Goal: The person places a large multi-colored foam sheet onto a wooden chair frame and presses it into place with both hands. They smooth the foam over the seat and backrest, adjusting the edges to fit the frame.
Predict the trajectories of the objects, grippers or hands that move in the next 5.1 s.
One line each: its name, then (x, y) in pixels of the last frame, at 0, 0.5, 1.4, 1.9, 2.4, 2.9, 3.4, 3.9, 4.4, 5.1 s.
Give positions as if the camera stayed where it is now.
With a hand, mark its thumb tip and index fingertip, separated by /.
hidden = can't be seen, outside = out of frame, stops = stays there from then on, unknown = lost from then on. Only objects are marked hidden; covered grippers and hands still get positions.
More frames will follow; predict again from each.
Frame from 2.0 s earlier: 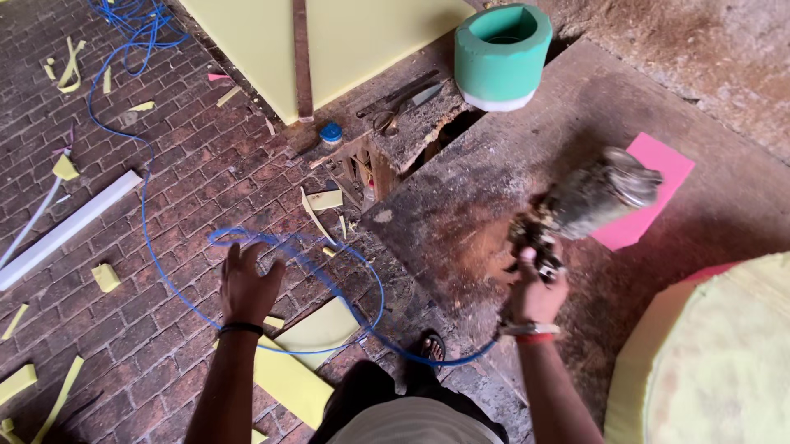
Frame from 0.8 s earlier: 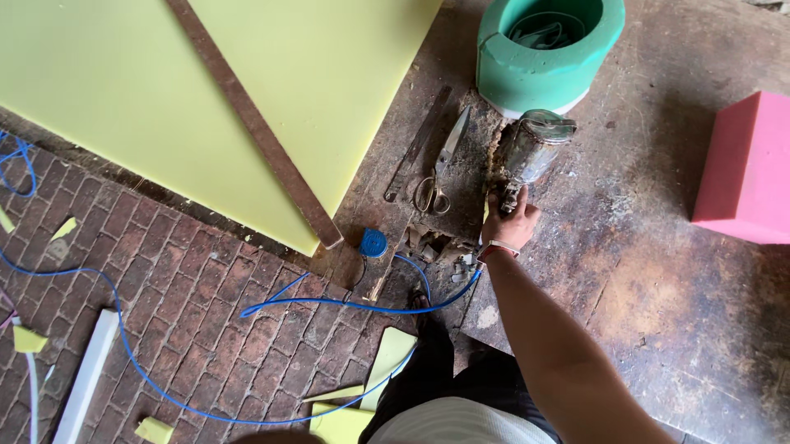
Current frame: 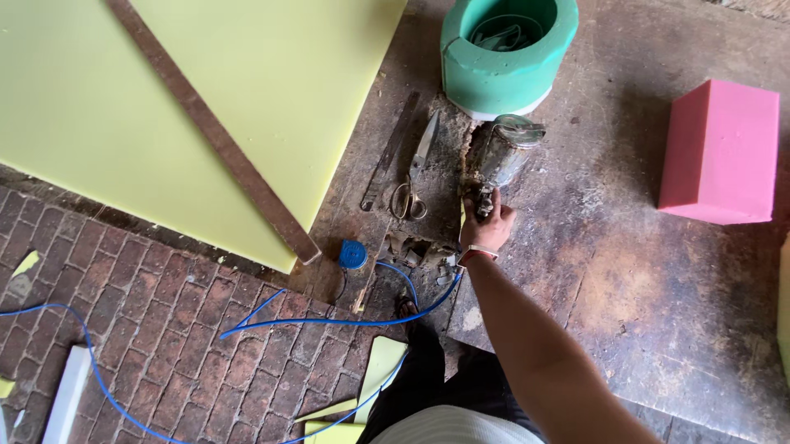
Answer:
metal glue spray gun with blue hose: (499, 160) (502, 163) (502, 166) (505, 181) stops
left hand: outside (302, 409)/(335, 387) (385, 275)/(397, 250) (478, 305)/(469, 292) outside/(688, 443) outside outside outside outside outside
right hand: (466, 204)/(497, 190) (468, 206)/(497, 193) (468, 215)/(501, 198) (495, 290)/(486, 275) outside outside outside outside outside outside

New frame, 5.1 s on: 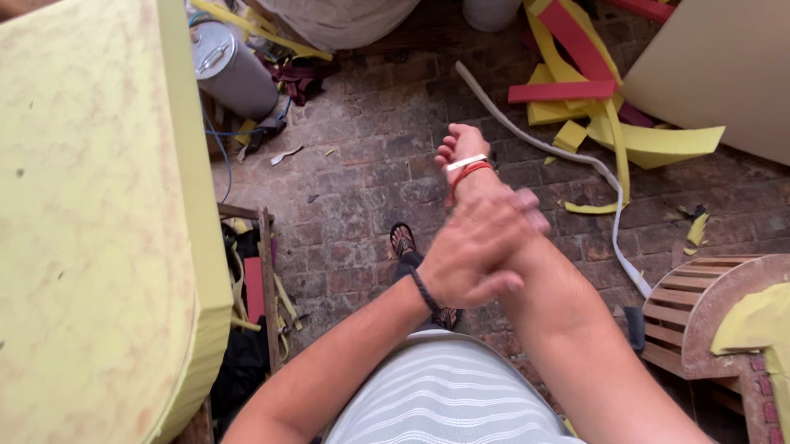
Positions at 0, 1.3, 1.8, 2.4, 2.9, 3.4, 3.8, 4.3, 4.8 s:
left hand: (485, 259)/(484, 209) (280, 161)/(278, 176) (301, 266)/(288, 288) (298, 233)/(299, 237) (245, 238)/(258, 262) (258, 224)/(270, 256) (249, 235)/(249, 287) (247, 207)/(236, 217) (232, 190)/(231, 191)
right hand: (457, 122)/(454, 128) (261, 94)/(264, 100) (234, 181)/(242, 186) (210, 210)/(220, 219) (228, 236)/(253, 246) (268, 279)/(278, 259) (234, 304)/(254, 283) (213, 229)/(233, 229) (181, 167)/(184, 175)

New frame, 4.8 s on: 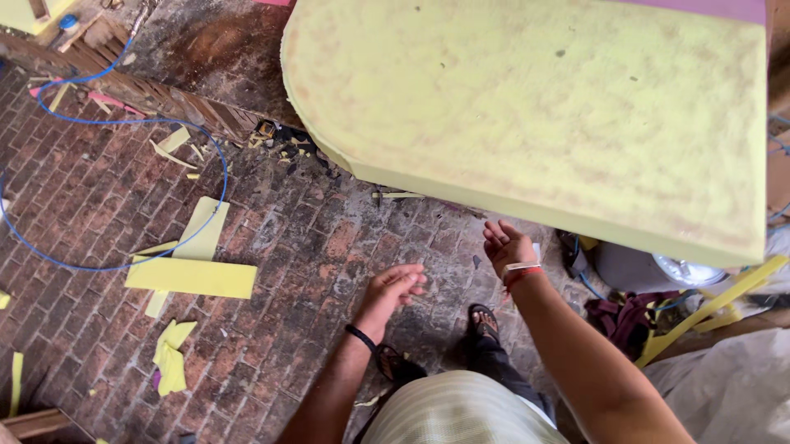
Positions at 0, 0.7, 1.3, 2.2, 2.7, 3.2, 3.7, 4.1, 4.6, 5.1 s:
large yellow, pink and purple foam sheet: (543, 99) (543, 99) (535, 97) (563, 120) (578, 164) (614, 155) (594, 156) (502, 164) (400, 198) (290, 201)
left hand: (412, 275)/(420, 268) (410, 264)/(416, 259) (404, 162)/(383, 143) (367, 205)/(380, 203) (429, 318)/(440, 322) (490, 362)/(453, 347) (530, 391)/(524, 406) outside outside outside
right hand: (501, 222)/(496, 218) (506, 193)/(499, 191) (542, 166)/(541, 167) (725, 220)/(680, 192) (742, 318)/(695, 259) (764, 302)/(703, 250) outside/(718, 244) (713, 291)/(637, 266) (554, 340)/(480, 335) (419, 358)/(354, 364)

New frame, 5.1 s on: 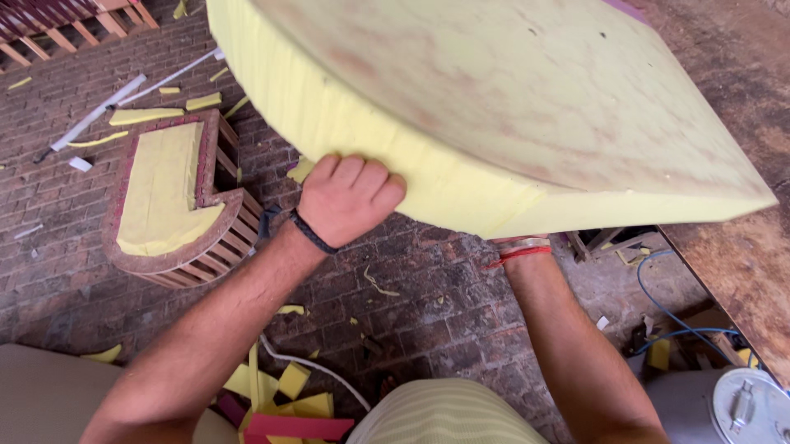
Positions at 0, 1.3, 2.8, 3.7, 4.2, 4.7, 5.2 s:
large yellow, pink and purple foam sheet: (500, 92) outside outside (118, 51) (96, 89) (110, 121) (113, 145)
left hand: (387, 182)/(391, 178) (218, 88)/(218, 94) (167, 39)/(176, 63) (87, 79)/(99, 102) (18, 121)/(26, 142) (69, 188)/(83, 207) (69, 220)/(84, 230)
right hand: (538, 145)/(498, 128) (296, 23)/(285, 56) outside (251, 116)/(248, 129) (213, 152)/(211, 167) (156, 176)/(150, 193) (156, 207)/(153, 220)

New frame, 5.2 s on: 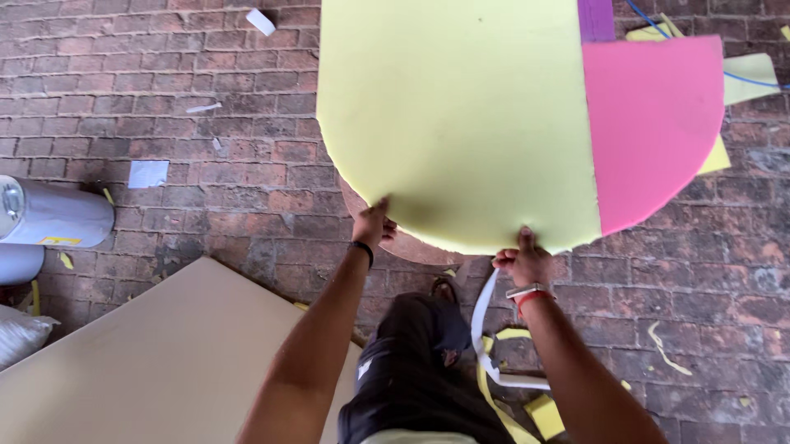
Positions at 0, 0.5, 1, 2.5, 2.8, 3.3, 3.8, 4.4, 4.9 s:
large yellow, pink and purple foam sheet: (481, 92) (446, 133) (436, 152) (418, 198) (417, 195) (412, 190) (413, 190) (422, 201) (408, 196)
left hand: (384, 198)/(394, 213) (321, 206)/(331, 217) (327, 188)/(329, 201) (348, 197)/(339, 204) (349, 195)/(339, 202) (348, 192)/(338, 198) (348, 192)/(338, 197) (353, 193)/(342, 191) (354, 197)/(347, 196)
right hand: (527, 229)/(510, 244) (499, 269)/(487, 277) (498, 285)/(486, 292) (477, 272)/(467, 280) (473, 273)/(461, 283) (465, 273)/(459, 280) (465, 273)/(460, 279) (451, 256)/(457, 268) (349, 228)/(357, 195)

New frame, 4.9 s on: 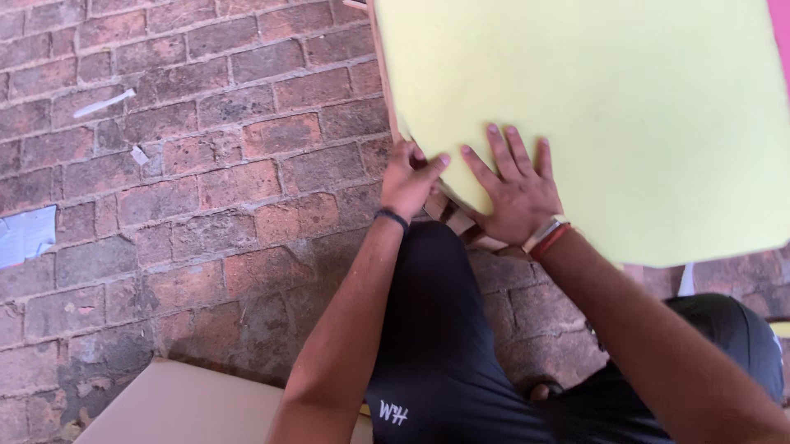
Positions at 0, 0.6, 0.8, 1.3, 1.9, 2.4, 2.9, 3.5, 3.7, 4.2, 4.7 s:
large yellow, pink and purple foam sheet: (592, 105) (541, 52) (534, 39) (505, 17) (509, 22) (549, 76) (587, 116) (568, 114) (573, 107) (600, 40) (626, 54)
left hand: (442, 159)/(423, 162) (455, 115)/(407, 87) (460, 116)/(423, 83) (451, 125)/(417, 96) (379, 81)/(377, 59) (457, 60)/(448, 23) (467, 93)/(447, 46) (504, 158)/(505, 107) (501, 164)/(496, 107) (658, 272)/(677, 197) (634, 269)/(654, 196)
right hand: (458, 217)/(462, 145) (474, 214)/(472, 143) (469, 196)/(476, 131) (413, 77)/(415, 32) (413, 87)/(413, 42) (425, 134)/(418, 94) (508, 203)/(510, 159) (673, 200)/(698, 151) (668, 205)/(695, 157) (712, 217)/(759, 172) (777, 213)/outside

